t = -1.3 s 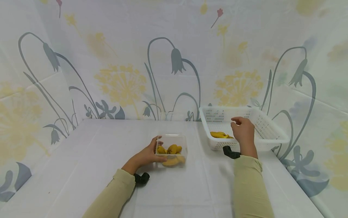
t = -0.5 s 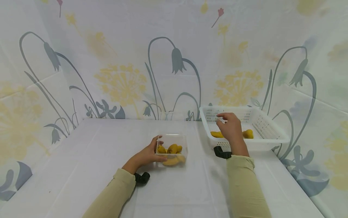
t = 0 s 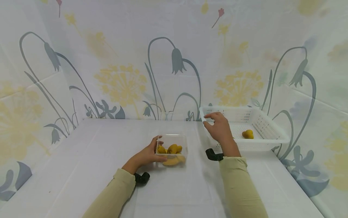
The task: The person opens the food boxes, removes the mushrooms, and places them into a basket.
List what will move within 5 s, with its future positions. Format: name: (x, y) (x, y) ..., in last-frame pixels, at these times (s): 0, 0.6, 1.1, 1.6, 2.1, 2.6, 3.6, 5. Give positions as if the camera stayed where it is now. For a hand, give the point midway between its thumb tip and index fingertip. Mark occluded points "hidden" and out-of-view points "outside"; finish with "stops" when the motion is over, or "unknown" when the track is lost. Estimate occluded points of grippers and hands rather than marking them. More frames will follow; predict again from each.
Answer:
right hand: (205, 119) (193, 124) (185, 128) (177, 132) (172, 137) (169, 142) (168, 148) (173, 146)

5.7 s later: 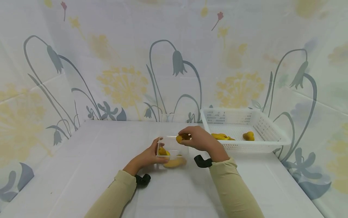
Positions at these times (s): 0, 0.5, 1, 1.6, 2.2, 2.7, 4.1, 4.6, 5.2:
stubby yellow-brown mushroom: (182, 138) (186, 132) (192, 127) (201, 121) (211, 118) (221, 118) (230, 122) (222, 132) (222, 132)
right hand: (181, 139) (186, 134) (192, 128) (201, 122) (211, 119) (221, 117) (230, 120) (231, 121) (229, 121)

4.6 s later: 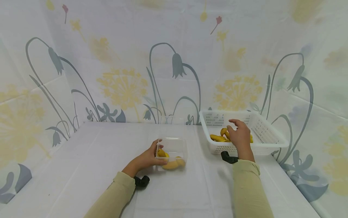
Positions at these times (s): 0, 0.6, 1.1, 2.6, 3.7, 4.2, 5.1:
yellow mushroom with wide cap: (163, 153) (163, 153) (163, 153) (163, 153) (163, 153) (161, 152) (167, 147)
right hand: (230, 123) (227, 122) (216, 122) (178, 137) (163, 149) (161, 152) (167, 142)

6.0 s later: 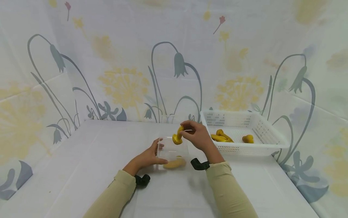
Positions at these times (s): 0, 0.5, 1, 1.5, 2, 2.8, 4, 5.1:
yellow mushroom with wide cap: (178, 136) (191, 129) (203, 125) (214, 124) (222, 124) (234, 126) (242, 138) hidden
right hand: (182, 129) (195, 122) (207, 119) (220, 117) (229, 116) (242, 119) (250, 129) (236, 124)

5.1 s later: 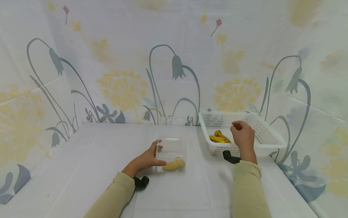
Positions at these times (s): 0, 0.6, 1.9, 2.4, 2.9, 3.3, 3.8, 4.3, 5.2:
long-stemmed yellow mushroom: (174, 165) (174, 165) (174, 165) (174, 165) (174, 165) (174, 165) (174, 165) (173, 166) (172, 155)
right hand: (234, 124) (219, 123) (181, 138) (174, 148) (174, 153) (174, 155) (174, 156) (175, 157) (175, 153)

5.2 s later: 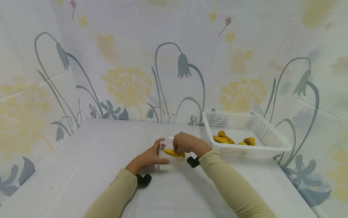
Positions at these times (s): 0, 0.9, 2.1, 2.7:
long-stemmed yellow mushroom: (175, 154) (180, 140) (211, 130) hidden
right hand: (178, 152) (184, 139) (215, 129) unknown

